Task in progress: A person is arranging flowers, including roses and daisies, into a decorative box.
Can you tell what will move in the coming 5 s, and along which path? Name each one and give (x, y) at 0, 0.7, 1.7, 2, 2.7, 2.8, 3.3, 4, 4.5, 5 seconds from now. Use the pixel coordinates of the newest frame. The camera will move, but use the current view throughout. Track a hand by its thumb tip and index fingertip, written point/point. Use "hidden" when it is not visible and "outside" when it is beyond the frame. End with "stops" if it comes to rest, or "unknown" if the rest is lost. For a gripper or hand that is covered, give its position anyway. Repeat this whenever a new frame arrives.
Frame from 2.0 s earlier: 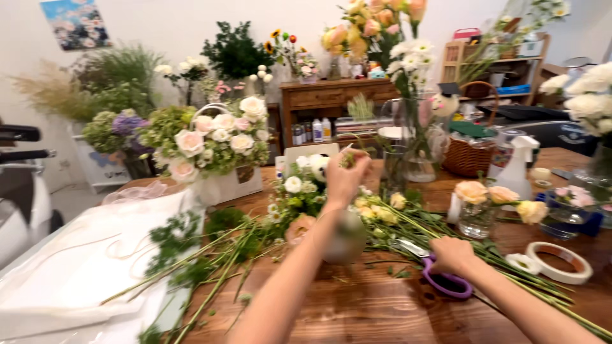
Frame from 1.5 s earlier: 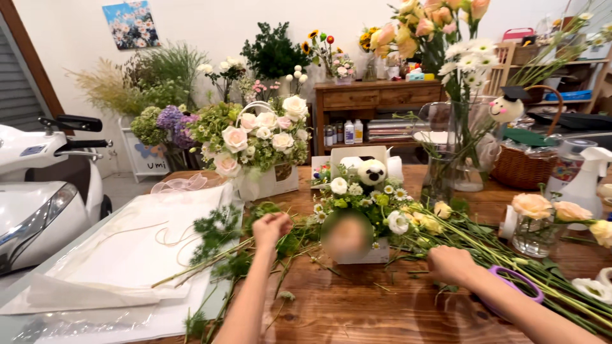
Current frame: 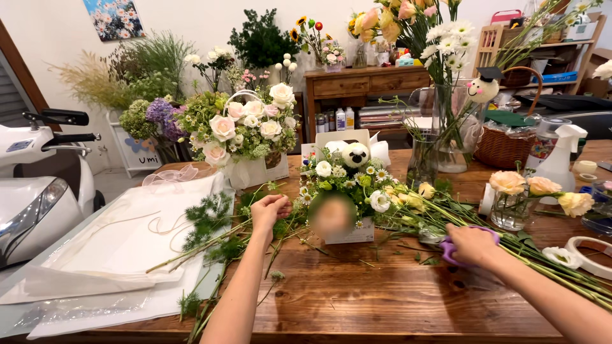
purple-handled scissors: (453, 245) (339, 263) (329, 260) (382, 270) stops
small thin-stemmed flower sprig: (288, 199) (279, 224) (267, 227) (278, 201) (301, 196) (302, 196) (301, 197) (305, 193) (308, 184) (309, 184)
left hand: (287, 198)/(286, 197) (284, 226)/(281, 225) (266, 230)/(266, 228) (274, 198)/(274, 199) (306, 198)/(306, 194) (307, 201)/(309, 195) (309, 203)/(309, 197) (315, 205)/(318, 197) (318, 197)/(318, 193) (320, 195)/(321, 190)
right hand: (450, 258)/(449, 237) (326, 277)/(338, 260) (312, 267)/(335, 265) (381, 279)/(381, 254) (328, 177)/(323, 179) (323, 177)/(316, 182) (326, 185)/(323, 182) (324, 179)/(322, 185) (328, 178)/(317, 184) (324, 184)/(315, 176)

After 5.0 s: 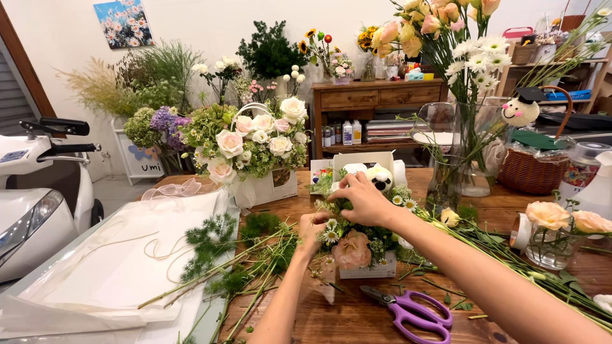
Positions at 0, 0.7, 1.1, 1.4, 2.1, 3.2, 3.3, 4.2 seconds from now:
left hand: (336, 222)/(337, 216) (336, 224)/(338, 220) (340, 223)/(341, 216) (334, 227)/(342, 221) (321, 222)/(341, 222) (339, 223)/(341, 226) (338, 216)/(341, 227) (320, 225)/(341, 213)
right hand: (343, 211)/(332, 202) (331, 204)/(336, 199) (337, 210)/(346, 204) (335, 210)/(339, 206) (478, 220)/(463, 221) (435, 241)/(425, 245) (437, 243)/(426, 248) (450, 248)/(439, 252)

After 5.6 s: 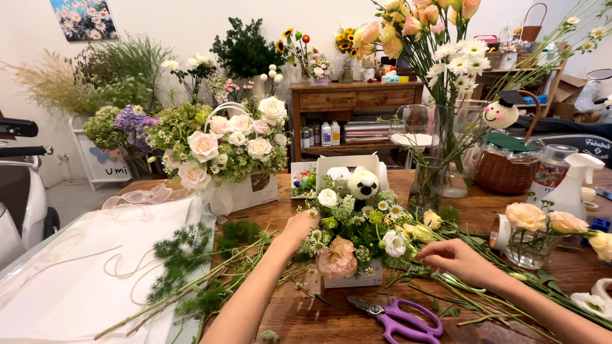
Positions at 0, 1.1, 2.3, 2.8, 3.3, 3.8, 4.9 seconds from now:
left hand: (312, 219)/(311, 223) (321, 211)/(313, 226) (328, 212)/(327, 208) (312, 215)/(312, 211) (290, 218)/(289, 219) (293, 211)/(293, 210) (293, 195)/(295, 192)
right hand: (424, 258)/(414, 264) (420, 258)/(415, 265) (403, 231)/(390, 226) (333, 218)/(327, 211) (314, 224)/(305, 206) (310, 206)/(309, 200) (350, 187)/(338, 189)

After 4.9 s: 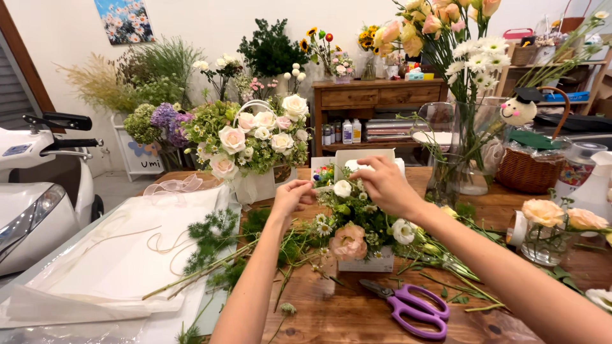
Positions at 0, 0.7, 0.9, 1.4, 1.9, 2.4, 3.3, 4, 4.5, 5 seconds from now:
left hand: (312, 186)/(313, 183) (330, 197)/(322, 195) (324, 197)/(320, 197) (319, 201)/(317, 200) (321, 200)/(317, 200) (318, 205)/(317, 206) (320, 195)/(318, 195) (304, 203)/(301, 201) (308, 224)/(308, 221) (311, 209)/(313, 209)
right hand: (364, 179)/(353, 180) (345, 195)/(340, 196) (331, 195)/(329, 195) (330, 203)/(327, 202) (333, 204)/(327, 205) (335, 202)/(331, 200) (331, 203)/(331, 204) (368, 185)/(363, 187) (361, 196)/(355, 198) (319, 223)/(318, 213)

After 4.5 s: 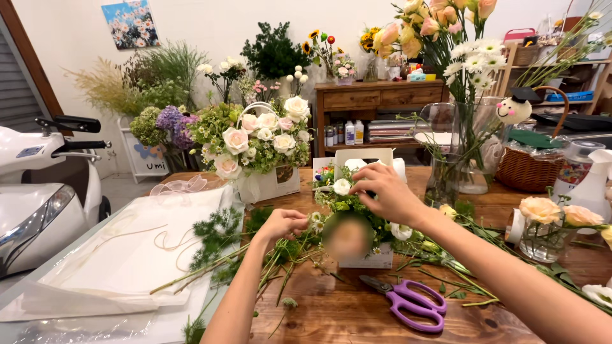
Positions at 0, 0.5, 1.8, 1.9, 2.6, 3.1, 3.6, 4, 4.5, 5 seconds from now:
left hand: (309, 223)/(308, 220) (312, 208)/(313, 209) (313, 212)/(313, 213) (315, 209)/(313, 210) (317, 220)/(317, 212) (316, 214)/(315, 207) (327, 215)/(329, 208) (325, 210)/(325, 198) (326, 205)/(328, 195) (317, 202)/(322, 194)
right hand: (359, 195)/(354, 197) (319, 221)/(318, 211) (378, 196)/(376, 192) (373, 198)/(369, 196) (331, 214)/(326, 210) (338, 208)/(335, 204) (339, 207)/(334, 202) (345, 209)/(339, 203) (339, 216)/(340, 212) (330, 215)/(333, 211)

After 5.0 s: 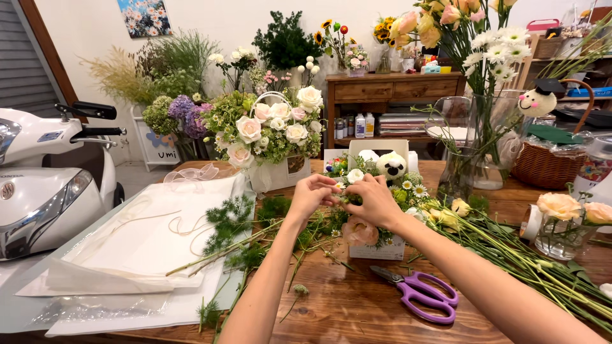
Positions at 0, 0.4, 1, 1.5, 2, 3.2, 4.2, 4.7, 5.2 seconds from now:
left hand: (331, 192)/(337, 184) (343, 193)/(339, 187) (331, 193)/(329, 190) (328, 195)/(326, 192) (342, 197)/(337, 192) (338, 204)/(339, 195) (341, 196)/(341, 188) (328, 198)/(327, 193) (321, 213)/(318, 207)

